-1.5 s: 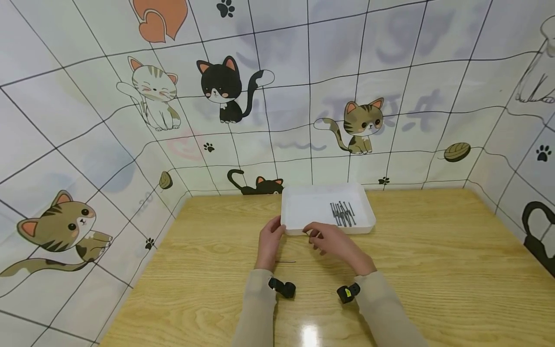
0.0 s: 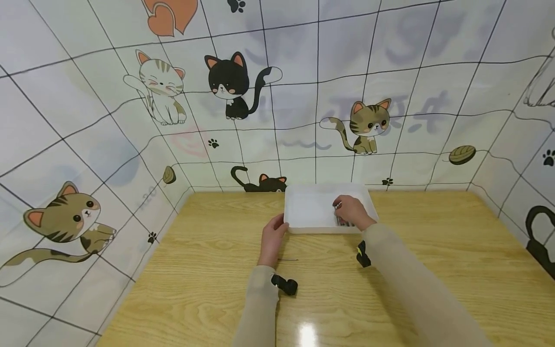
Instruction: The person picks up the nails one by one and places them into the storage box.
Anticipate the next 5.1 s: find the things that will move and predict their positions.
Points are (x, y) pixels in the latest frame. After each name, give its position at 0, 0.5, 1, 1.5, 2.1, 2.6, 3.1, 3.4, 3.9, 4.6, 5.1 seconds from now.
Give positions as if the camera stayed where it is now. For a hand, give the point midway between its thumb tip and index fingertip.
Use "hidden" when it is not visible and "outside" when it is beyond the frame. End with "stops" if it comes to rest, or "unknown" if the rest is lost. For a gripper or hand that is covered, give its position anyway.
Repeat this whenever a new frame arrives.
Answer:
right hand: (338, 209) (338, 212) (338, 214) (335, 210) (331, 208) (325, 211) (322, 219) (321, 223) (315, 228) (302, 244) (294, 259)

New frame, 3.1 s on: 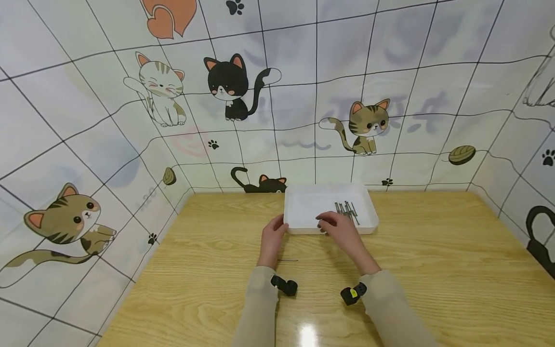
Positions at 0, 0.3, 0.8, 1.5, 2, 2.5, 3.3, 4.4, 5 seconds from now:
right hand: (321, 220) (320, 223) (314, 229) (301, 245) (294, 259) (292, 266) (290, 264) (301, 271) (304, 263)

